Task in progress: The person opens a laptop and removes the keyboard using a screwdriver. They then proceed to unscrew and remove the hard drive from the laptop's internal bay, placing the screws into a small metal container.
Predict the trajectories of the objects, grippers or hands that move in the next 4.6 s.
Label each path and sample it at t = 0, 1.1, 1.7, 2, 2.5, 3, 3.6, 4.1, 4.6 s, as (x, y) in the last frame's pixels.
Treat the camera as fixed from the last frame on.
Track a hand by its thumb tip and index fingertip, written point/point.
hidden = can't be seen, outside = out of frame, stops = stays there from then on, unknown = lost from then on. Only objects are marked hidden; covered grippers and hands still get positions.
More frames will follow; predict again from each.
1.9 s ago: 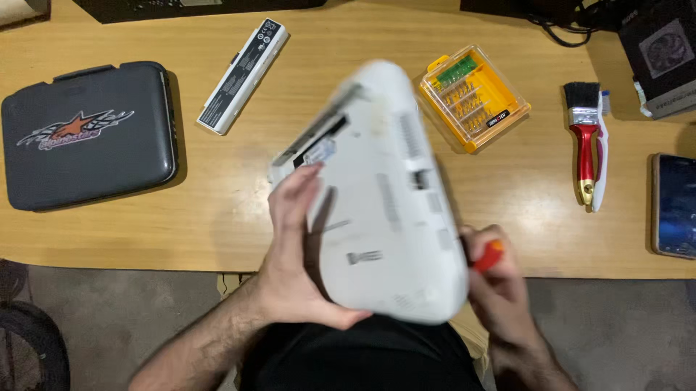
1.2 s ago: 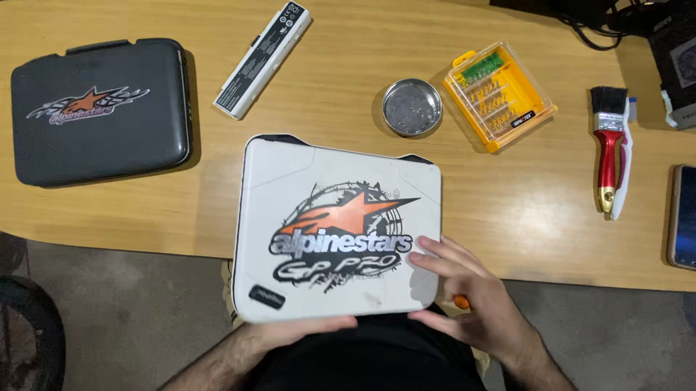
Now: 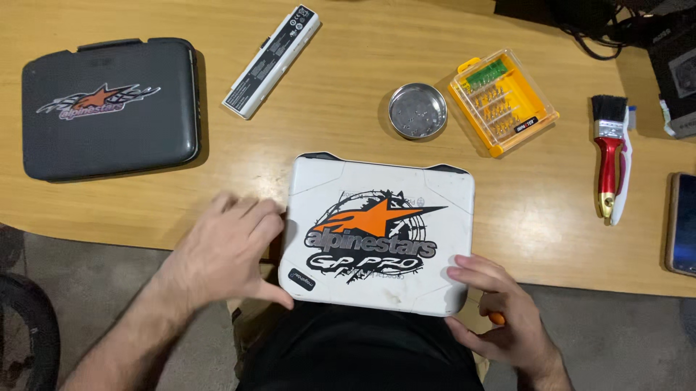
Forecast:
white netbook laptop with black interior: (378, 236) (382, 166) (381, 164) stops
red and orange screwdriver: (496, 318) (505, 300) (499, 294) (492, 291) (520, 215) (512, 197) stops
black laptop keyboard: hidden (377, 221) (377, 221) (380, 217) (381, 215) (390, 250) (370, 252) (365, 255) (361, 247)
left hand: (294, 312)/(273, 225) (289, 87)/(290, 105) (340, 203)/(319, 156) (341, 251)/(326, 175) (335, 230)/(335, 168) (325, 237)/(322, 235) (317, 266)/(324, 265) (329, 286)/(326, 266) (325, 273)/(331, 262)
right hand: (447, 320)/(480, 318) (444, 320)/(481, 266) (442, 310)/(480, 284) (437, 307)/(471, 278) (511, 217)/(512, 190) (446, 273)/(450, 244) (448, 271)/(437, 265) (391, 239)/(382, 201) (377, 219)/(362, 201)

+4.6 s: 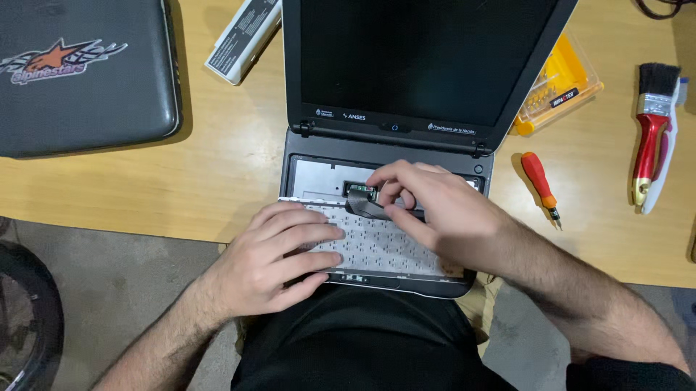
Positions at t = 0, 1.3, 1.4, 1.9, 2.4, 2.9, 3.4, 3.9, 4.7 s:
red and orange screwdriver: (541, 188) (430, 202) (431, 202) (432, 201) (424, 206) (429, 208) (425, 210) (390, 144) (378, 144)
black laptop keyboard: (370, 241) (387, 245) stops
left hand: (330, 272)/(337, 261) (352, 277)/(362, 204) (351, 276)/(361, 206) (352, 273)/(359, 210) (352, 272)/(360, 210) (353, 272)/(360, 210) (353, 271)/(360, 211) (355, 271)/(356, 212) (353, 270)/(353, 214)
right hand: (388, 209)/(371, 187) (411, 217)/(413, 208) (413, 216)/(416, 213) (416, 214)/(419, 212) (405, 208)/(406, 211) (407, 219)/(415, 214) (417, 228)/(405, 203) (372, 178)/(393, 120) (358, 170)/(372, 131)

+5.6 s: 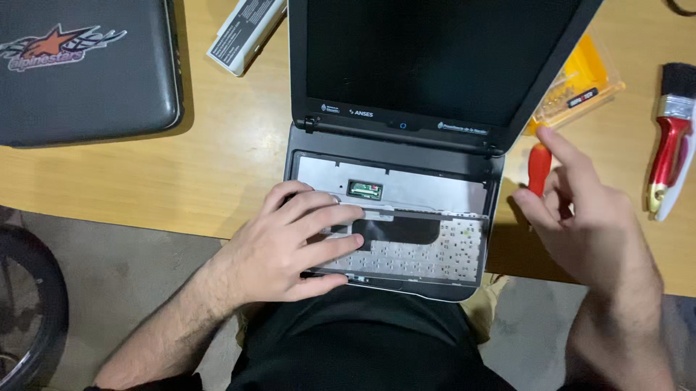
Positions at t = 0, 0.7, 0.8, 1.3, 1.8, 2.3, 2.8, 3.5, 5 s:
black laptop keyboard: (391, 248) (415, 260) (425, 265) (406, 241) (364, 221) (205, 178) (229, 174) stops
left hand: (351, 279)/(357, 244) (360, 300)/(368, 235) (362, 299)/(376, 239) (334, 241)/(349, 217) (258, 228)/(266, 209) (157, 243)/(152, 223) (214, 224)/(185, 206) (360, 259)/(354, 209) (372, 191)/(335, 161)
right hand: (525, 199)/(547, 134) (465, 281)/(459, 248) (484, 258)/(473, 245) (480, 248)/(501, 190) (501, 268)/(521, 177) (452, 252)/(454, 243) (453, 257)/(455, 250) (451, 272)/(450, 233) (457, 258)/(451, 240)

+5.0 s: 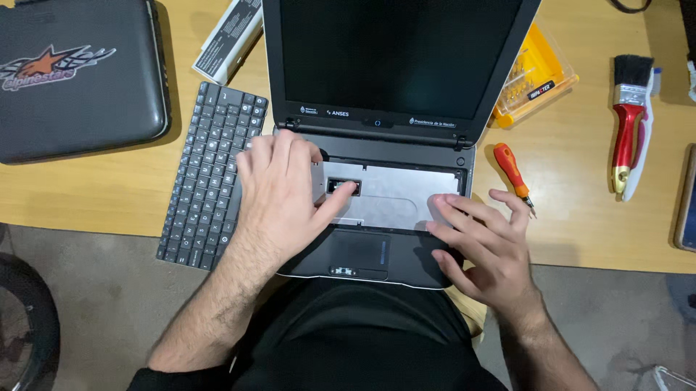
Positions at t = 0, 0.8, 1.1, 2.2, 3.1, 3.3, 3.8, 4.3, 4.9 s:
black laptop keyboard: (212, 176) (212, 176) (212, 176) (212, 175) (199, 174) (212, 177) (217, 172) (218, 156) (204, 123)
silver metal cover plate: (372, 197) (376, 193) (384, 224) (260, 243) (218, 230) (211, 278) (216, 271) (214, 252) hidden
left hand: (350, 187)/(314, 160) (319, 178)/(306, 168) (326, 218)/(321, 210) (181, 263)/(185, 228) (180, 259)/(169, 215) (237, 273)/(210, 219) (229, 266)/(216, 229) (221, 249)/(223, 210) (220, 221)/(230, 192)
right hand: (434, 246)/(427, 229) (441, 221)/(470, 219) (454, 239)/(495, 209) (278, 200)/(266, 209) (217, 190)/(207, 178) (231, 209)/(224, 208) (378, 272)/(369, 260) (431, 271)/(436, 254) (410, 263)/(417, 251)

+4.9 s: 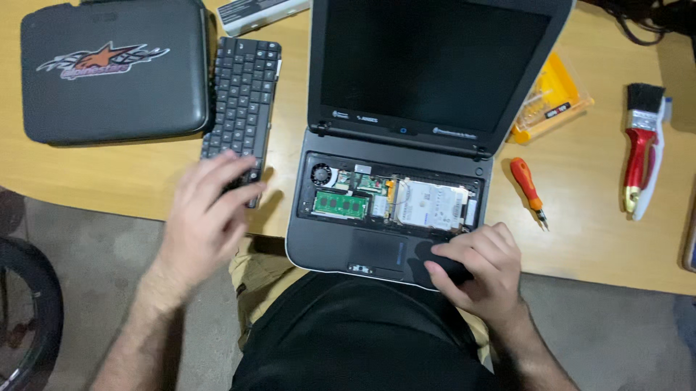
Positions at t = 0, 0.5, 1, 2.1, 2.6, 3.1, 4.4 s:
red and orange screwdriver: (529, 190) (529, 190) (529, 190) (552, 141) (522, 168) (518, 182) (508, 180)
left hand: (249, 210)/(263, 182) (267, 282)/(230, 231) (215, 325)/(164, 278) (438, 227)/(453, 192) (446, 223)/(469, 196) (459, 205)/(473, 195) (454, 214)/(473, 199)
right hand: (426, 263)/(434, 252) (322, 264)/(331, 261) (276, 329)/(279, 306) (525, 155)/(572, 113) (500, 172)/(574, 147) (508, 181)/(520, 163) (497, 186)/(538, 159)

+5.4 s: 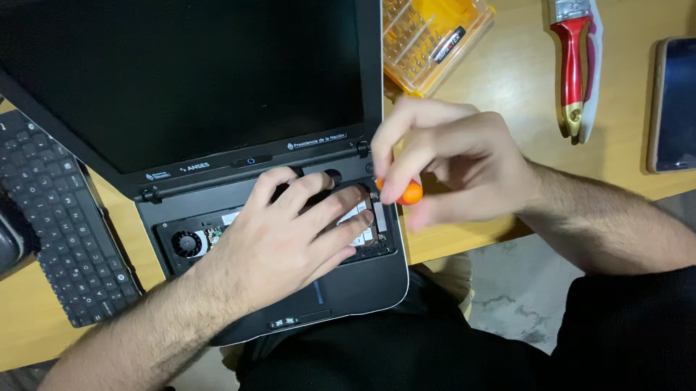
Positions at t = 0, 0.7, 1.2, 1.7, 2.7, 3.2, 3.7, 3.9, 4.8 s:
red and orange screwdriver: (402, 191) (403, 191) (404, 192) (400, 204) (398, 176) (392, 178) (404, 172) (402, 172) (410, 199)
right hand: (404, 217)/(385, 191) (415, 220)/(391, 191) (411, 220)/(394, 183) (401, 223)/(392, 188) (406, 187)/(379, 164) (394, 190)/(373, 177) (405, 189)/(383, 170) (401, 191)/(381, 173) (418, 199)/(366, 195)

